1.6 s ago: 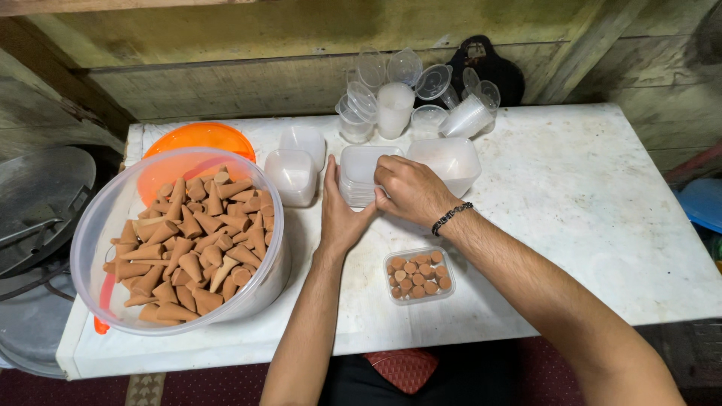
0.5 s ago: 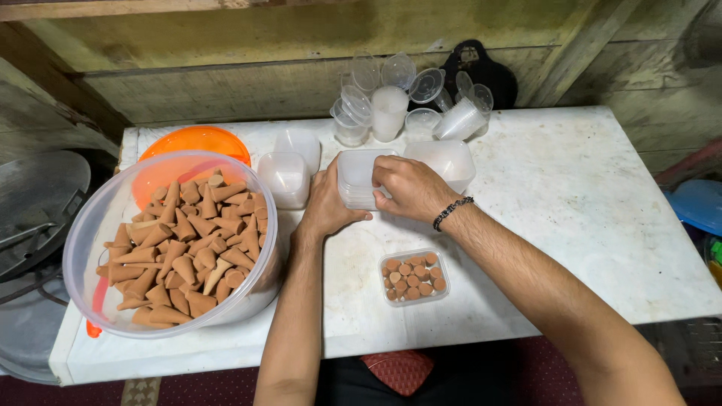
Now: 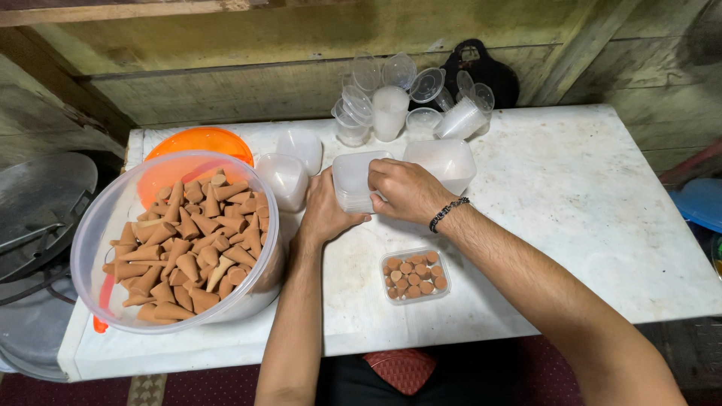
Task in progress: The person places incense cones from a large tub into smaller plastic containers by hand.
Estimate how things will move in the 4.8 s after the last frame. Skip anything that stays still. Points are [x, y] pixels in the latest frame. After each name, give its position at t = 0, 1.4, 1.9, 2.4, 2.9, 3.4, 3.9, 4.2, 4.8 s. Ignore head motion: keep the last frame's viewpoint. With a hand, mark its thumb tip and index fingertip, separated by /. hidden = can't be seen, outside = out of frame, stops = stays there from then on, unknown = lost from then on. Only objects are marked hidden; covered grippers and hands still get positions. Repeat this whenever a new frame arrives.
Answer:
clear rectangular plastic lid: [363, 171] [376, 166] [419, 248] [412, 269] stops
left hand: [368, 221]/[339, 166] [370, 218]/[326, 155] [374, 244]/[374, 230] [380, 261]/[383, 250] [380, 265]/[385, 256] [376, 260]/[384, 259] [378, 259]/[387, 265] [374, 258]/[384, 274] [375, 258]/[384, 273]
right hand: [374, 195]/[380, 192] [381, 179]/[384, 176] [432, 275]/[438, 277] [420, 295]/[423, 289] [421, 268]/[421, 262] [404, 248]/[401, 249] [393, 252]/[394, 255] [393, 251]/[393, 254] [400, 248]/[396, 249]

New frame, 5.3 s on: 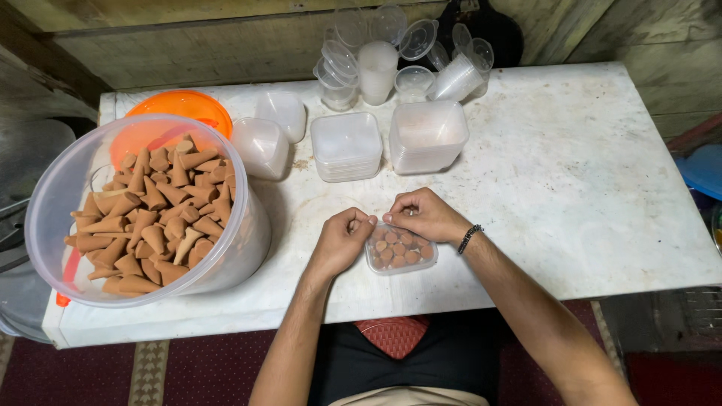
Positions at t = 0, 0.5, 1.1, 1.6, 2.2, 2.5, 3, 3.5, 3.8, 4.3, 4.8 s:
small clear plastic container of incense cones: [400, 247] [400, 249] [400, 250] [393, 251] [393, 255] [394, 257] [391, 262] [402, 259] [399, 257] [403, 260] [405, 261]
clear rectangular plastic lid: [400, 245] [400, 246] [400, 248] [393, 250] [392, 253] [393, 255] [389, 258] [401, 256] [398, 254] [402, 257] [403, 258]
left hand: [372, 220]/[374, 228] [365, 227]/[367, 238] [378, 226]/[380, 234] [377, 216]/[381, 219] [389, 216]/[391, 219] [383, 220]/[386, 223] [383, 225]/[386, 227] [381, 227]/[386, 229] [373, 221]/[380, 225] [388, 219]/[393, 223] [390, 227]/[393, 229]

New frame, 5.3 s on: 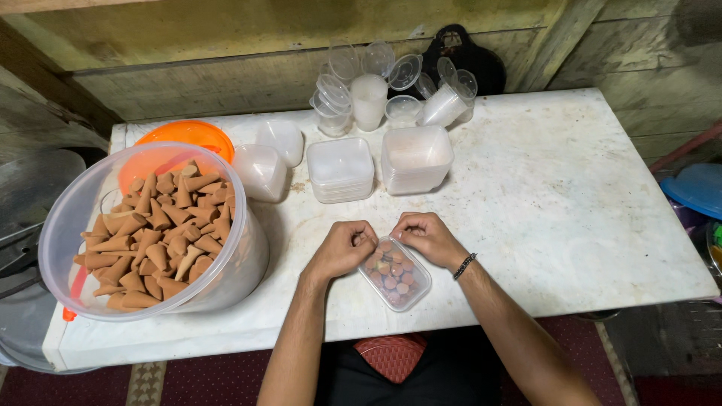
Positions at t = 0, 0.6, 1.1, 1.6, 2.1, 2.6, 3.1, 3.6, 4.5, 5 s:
right hand: [395, 234]/[392, 240] [397, 243]/[395, 245] [394, 246]/[394, 246] [395, 247]/[394, 246] [395, 247]/[393, 247] [397, 248]/[396, 250] [397, 250]/[393, 254] [400, 246]/[399, 252] [399, 245]/[396, 250] [406, 242]/[401, 248]

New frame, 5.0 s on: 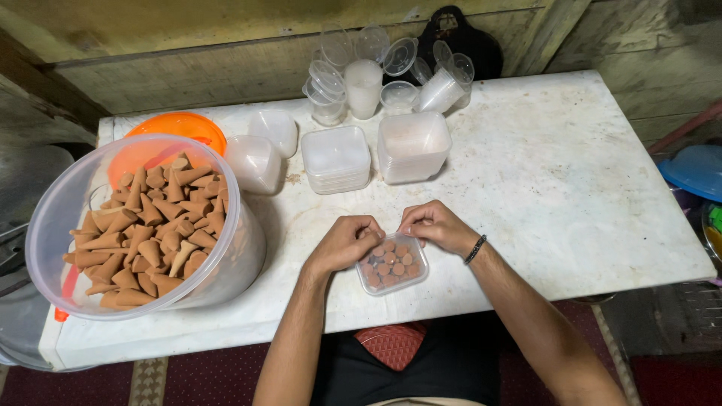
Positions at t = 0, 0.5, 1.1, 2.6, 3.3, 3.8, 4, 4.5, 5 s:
left hand: [380, 242]/[381, 246] [383, 239]/[384, 244] [377, 236]/[381, 240] [384, 235]/[392, 234] [384, 233]/[393, 234] [367, 232]/[372, 241] [365, 251]/[371, 248] [378, 240]/[382, 245] [385, 237]/[385, 246]

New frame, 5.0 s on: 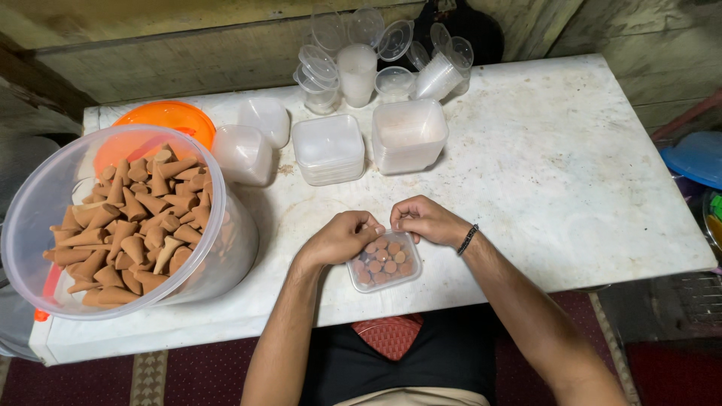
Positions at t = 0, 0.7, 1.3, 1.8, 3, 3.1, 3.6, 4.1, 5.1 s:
small clear plastic container of incense cones: [384, 261] [383, 259] [385, 259] [382, 250] [384, 242] [384, 243] [380, 245] [378, 253] [380, 251]
clear rectangular plastic lid: [384, 259] [383, 258] [385, 258] [382, 248] [384, 241] [384, 242] [380, 243] [378, 252] [380, 250]
left hand: [379, 231]/[380, 240] [378, 231]/[379, 226] [392, 293]/[384, 224] [374, 274]/[372, 206] [360, 225]/[367, 208] [361, 226]/[368, 211] [353, 234]/[353, 219] [367, 217]/[375, 203] [376, 221]/[380, 216]
right hand: [394, 226]/[394, 233] [394, 227]/[395, 232] [394, 229]/[394, 234] [397, 226]/[394, 231] [409, 206]/[394, 209] [407, 205]/[392, 225] [427, 204]/[401, 213] [409, 232]/[399, 252] [414, 254]/[398, 241]

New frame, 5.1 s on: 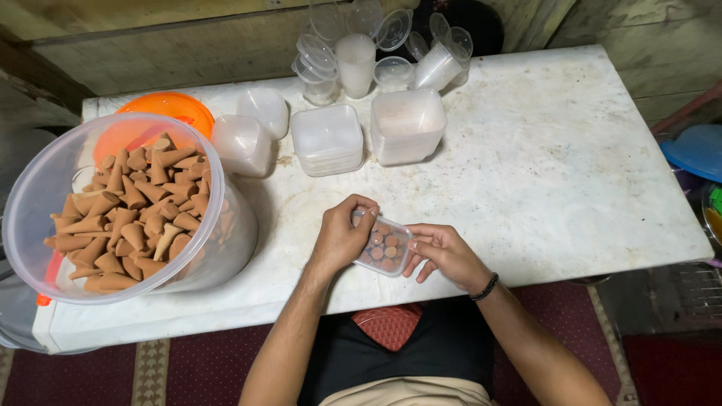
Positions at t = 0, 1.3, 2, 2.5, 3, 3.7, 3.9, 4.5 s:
small clear plastic container of incense cones: [378, 242] [516, 187] [536, 125] [529, 109] [528, 99] [538, 85] [575, 84] [597, 78]
clear rectangular plastic lid: [378, 241] [517, 185] [537, 122] [530, 106] [529, 97] [539, 82] [576, 82] [599, 76]
left hand: [374, 212]/[377, 207] [503, 194]/[489, 162] [524, 133]/[502, 110] [527, 130]/[508, 111] [517, 118]/[505, 104] [530, 101]/[518, 89] [572, 101]/[555, 88] [596, 99]/[577, 83]
right hand: [411, 245]/[396, 232] [523, 221]/[548, 194] [540, 159]/[549, 140] [528, 141]/[540, 121] [546, 124]/[539, 111] [553, 111]/[547, 98] [590, 110]/[585, 96] [613, 102]/[609, 87]

